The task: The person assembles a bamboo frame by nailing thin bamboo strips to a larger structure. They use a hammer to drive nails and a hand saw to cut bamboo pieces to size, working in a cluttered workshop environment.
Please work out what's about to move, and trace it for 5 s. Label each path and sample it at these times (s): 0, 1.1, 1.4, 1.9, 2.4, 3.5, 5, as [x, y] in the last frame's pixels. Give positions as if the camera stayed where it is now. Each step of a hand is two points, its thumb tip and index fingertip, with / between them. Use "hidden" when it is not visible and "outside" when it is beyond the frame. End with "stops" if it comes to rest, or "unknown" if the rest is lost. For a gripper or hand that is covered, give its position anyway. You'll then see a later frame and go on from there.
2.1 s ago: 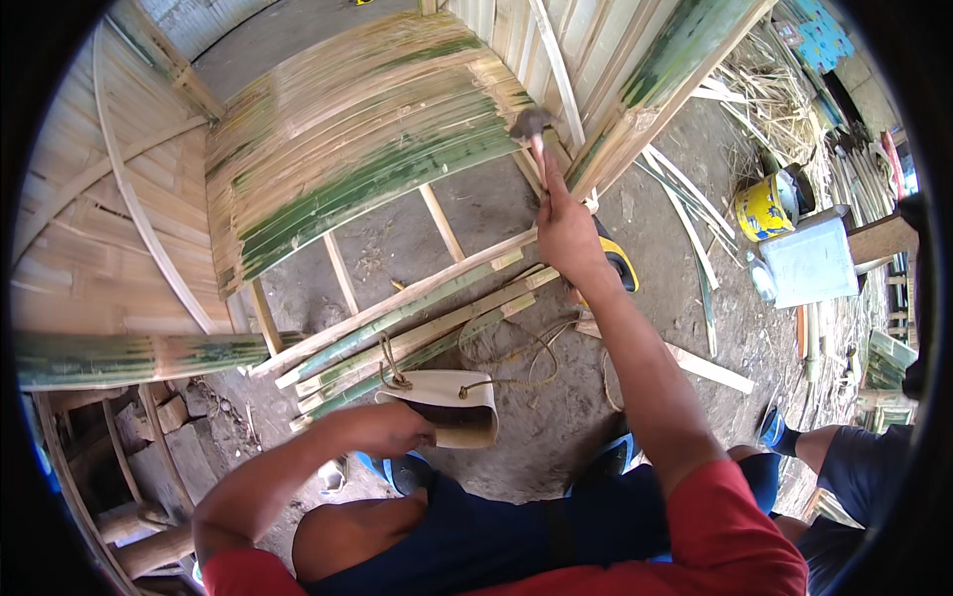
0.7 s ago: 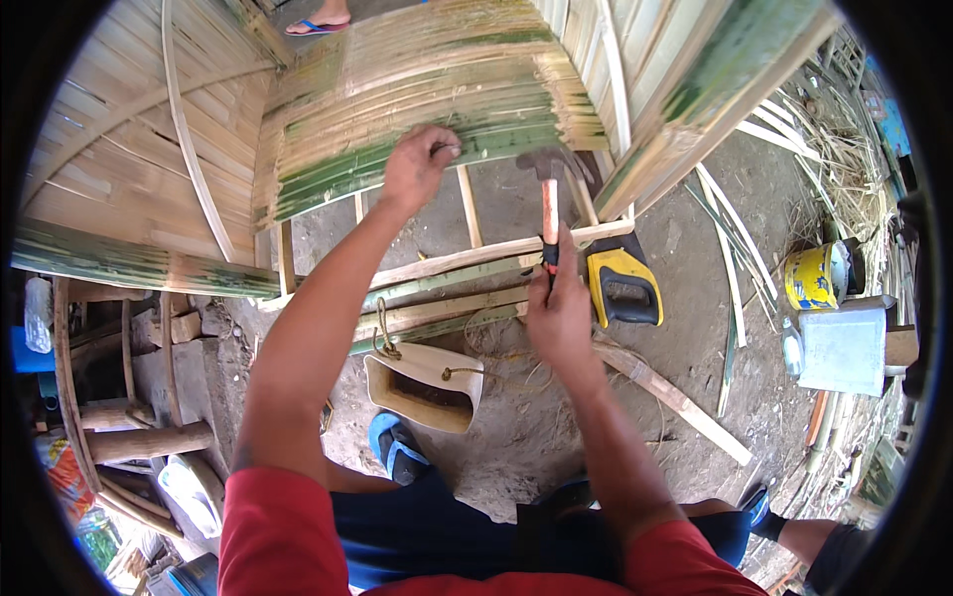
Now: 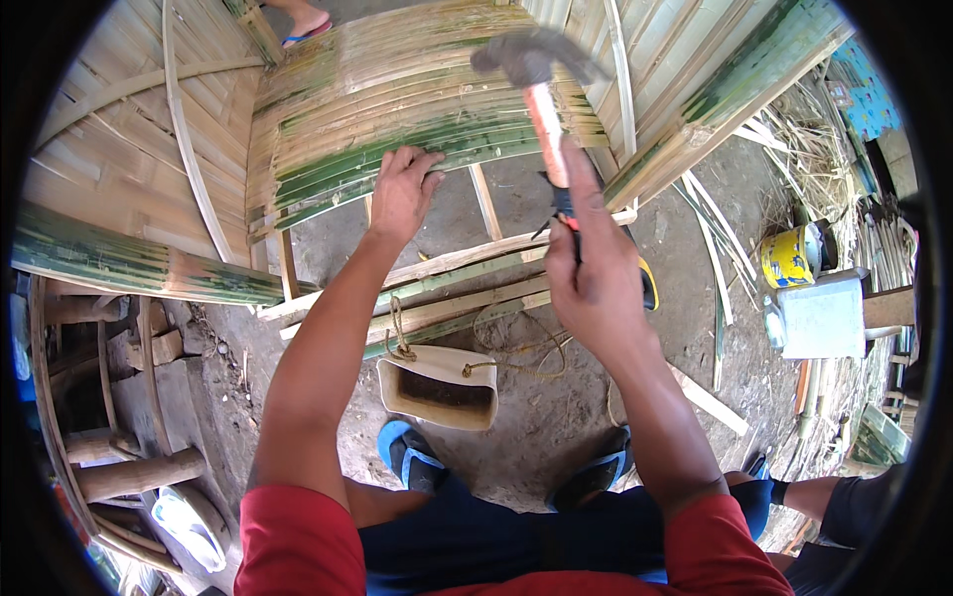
claw hammer with orange and black handle: [546, 127] [516, 144] [504, 153] [521, 167] [505, 178] [389, 159] [439, 152]
left hand: [442, 174]/[442, 155] [409, 405]/[414, 403] [428, 374]/[435, 354] [422, 400]/[425, 389] [349, 181]/[350, 167] [353, 195]/[353, 183] [413, 385]/[418, 379]
right hand: [561, 241]/[573, 150] [535, 214]/[532, 148] [529, 231]/[524, 165] [537, 227]/[538, 170] [526, 237]/[521, 182] [442, 228]/[408, 152] [462, 196]/[452, 149]

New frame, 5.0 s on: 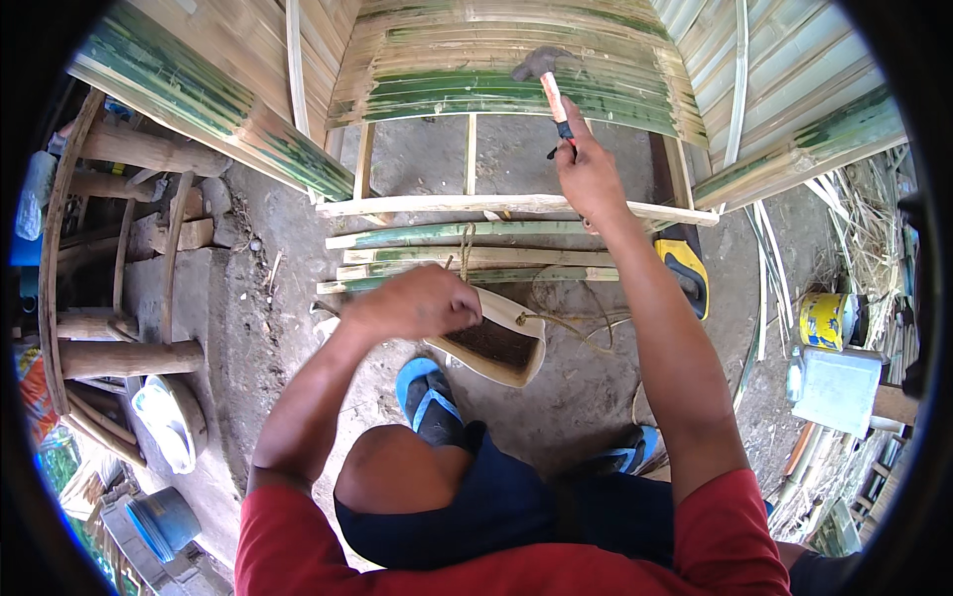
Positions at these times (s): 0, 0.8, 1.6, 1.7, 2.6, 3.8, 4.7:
claw hammer with orange and black handle: [554, 98] [553, 99] [374, 103] [366, 87] [392, 83] [628, 329] [617, 338]
green bamboo strip: [474, 276] [474, 276] [474, 276] [474, 276] [474, 276] [474, 276] [373, 240]
left hand: [465, 321]/[470, 317] [400, 143]/[397, 135] [363, 123]/[359, 117] [366, 122]/[360, 118] [374, 141]/[335, 116] [446, 265]/[456, 254] [288, 266]/[293, 241]
right hand: [565, 146]/[567, 100] [563, 155]/[568, 104] [432, 163]/[393, 102] [423, 157]/[390, 93] [437, 136]/[402, 81] [623, 329]/[631, 324] [618, 354]/[623, 340]

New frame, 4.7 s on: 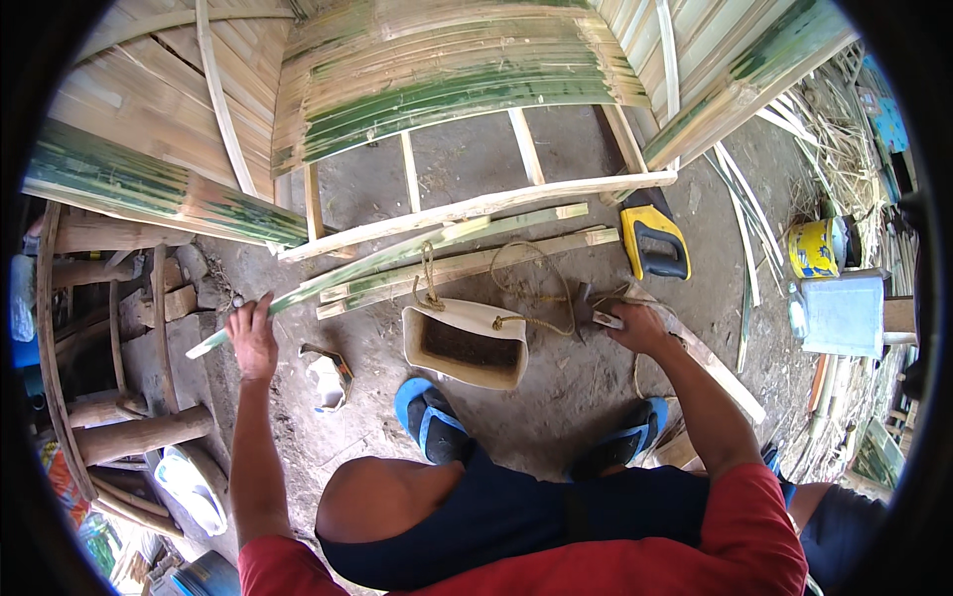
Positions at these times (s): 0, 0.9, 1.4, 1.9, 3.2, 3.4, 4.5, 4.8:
claw hammer with orange and black handle: [605, 317] [627, 272] [619, 271] [615, 272] [602, 237] [610, 237] [681, 122] [670, 110]
green bamboo strip: [343, 274] [423, 18] [473, 102] [475, 117] [464, 124] stops
cream plastic nail container with rope handle: [465, 344] [465, 344] [465, 344] [465, 344] [465, 344] [465, 344] [486, 336] [486, 336]
left hand: [268, 317]/[268, 292] [422, 33]/[424, 1] [400, 135]/[413, 102] [404, 147]/[419, 118] [473, 345]/[478, 339] [475, 347]/[479, 342] [611, 111]/[613, 106] [614, 110]/[614, 102]
right hand: [609, 333]/[611, 317] [610, 276]/[613, 281] [600, 271]/[607, 288] [597, 277]/[601, 286] [581, 238]/[583, 244] [592, 236]/[594, 243] [679, 206]/[696, 141] [665, 190]/[682, 127]

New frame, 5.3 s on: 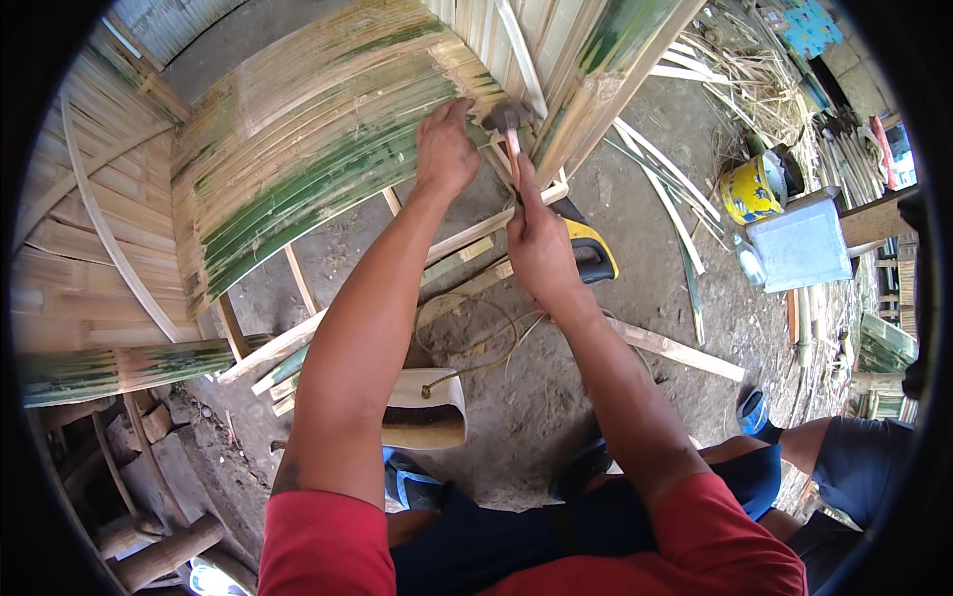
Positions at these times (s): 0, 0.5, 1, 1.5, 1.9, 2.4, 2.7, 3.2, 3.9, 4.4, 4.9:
claw hammer with orange and black handle: [514, 146] [559, 137] [510, 151] [480, 201] [429, 167] [417, 135] [421, 168] [405, 166] [408, 187] [400, 190] [273, 242]
cream plastic nail container with rope handle: [417, 410] [417, 410] [412, 404] [389, 424] [389, 424] [389, 424] [389, 424] [389, 424] [425, 411] [400, 427] [400, 427]
left hand: [459, 140]/[469, 102] [429, 253]/[436, 242] [409, 395]/[408, 382] [402, 291]/[413, 274] [381, 173]/[382, 170] [349, 210]/[345, 193] [348, 211]/[346, 188] [378, 391]/[389, 385] [407, 400]/[411, 390] [288, 291]/[287, 284] [285, 235]/[283, 226]
right hand: [524, 222]/[528, 152] [541, 201]/[561, 134] [527, 204]/[520, 151] [508, 255]/[496, 197] [492, 265]/[456, 185] [481, 243]/[447, 153] [444, 232]/[410, 152] [454, 235]/[423, 163] [448, 239]/[421, 184] [438, 245]/[416, 192] [344, 298]/[283, 243]

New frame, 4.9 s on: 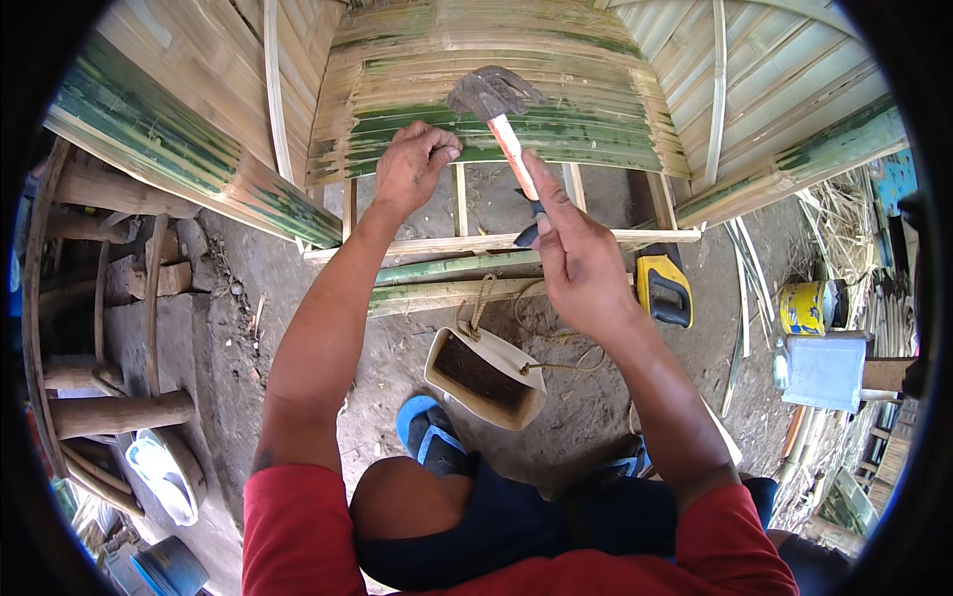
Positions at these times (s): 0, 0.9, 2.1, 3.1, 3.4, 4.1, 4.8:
claw hammer with orange and black handle: [509, 146] [478, 142] [491, 150] [416, 156] [356, 164] [370, 173] [370, 162]
left hand: [452, 152]/[453, 144] [420, 169]/[422, 153] [480, 373]/[489, 366] [341, 175]/[336, 173] [346, 174]/[345, 176] [398, 241]/[391, 222] [414, 253]/[396, 237]
right hand: [542, 232]/[532, 153] [516, 227]/[498, 159] [516, 213]/[509, 158] [469, 218]/[437, 155] [417, 215]/[377, 160] [421, 202]/[385, 150] [414, 205]/[383, 146]

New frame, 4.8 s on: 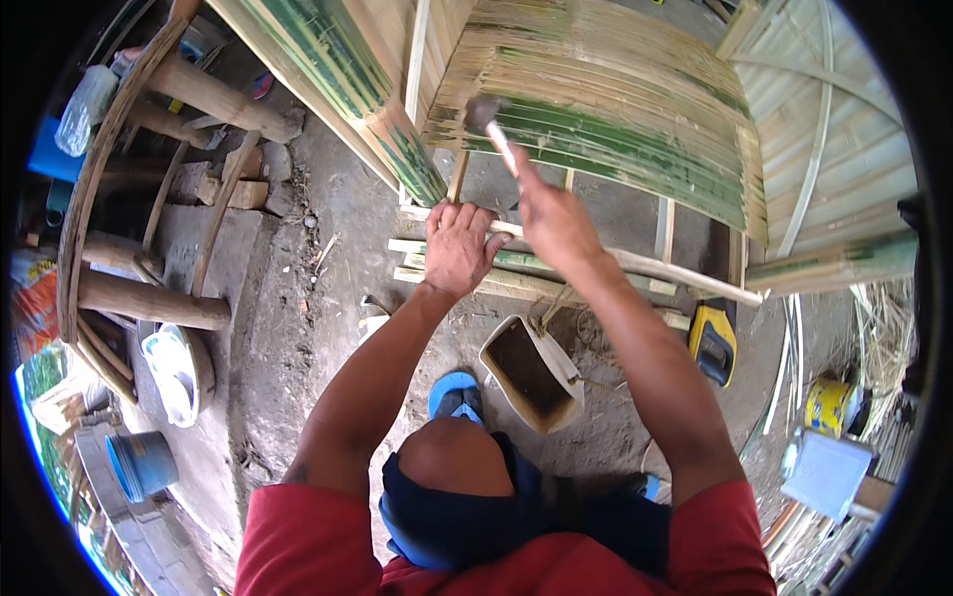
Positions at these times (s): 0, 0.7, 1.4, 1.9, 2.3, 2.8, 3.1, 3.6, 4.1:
claw hammer with orange and black handle: [497, 140] [626, 373] [628, 378] [689, 343] [730, 312] [732, 297] [734, 305] [712, 298] [701, 297]
green bamboo strip: [529, 261] [542, 263] [547, 264] [500, 263] [471, 304] [606, 73] [650, 61] [607, 130] [620, 189]
left hand: [504, 238]/[490, 218] [519, 278]/[525, 272] [506, 286]/[514, 265] [428, 267]/[427, 251] [371, 278]/[374, 266] [635, 36]/[616, 8] [643, 77]/[664, 50] [567, 139]/[588, 117] [562, 187]/[592, 170]
right hand: [526, 192]/[514, 129] [645, 394]/[650, 385] [644, 399]/[650, 385] [688, 358]/[699, 353] [705, 306]/[704, 321] [701, 300]/[698, 312] [704, 310]/[700, 321] [681, 308]/[681, 319] [673, 312]/[672, 319]

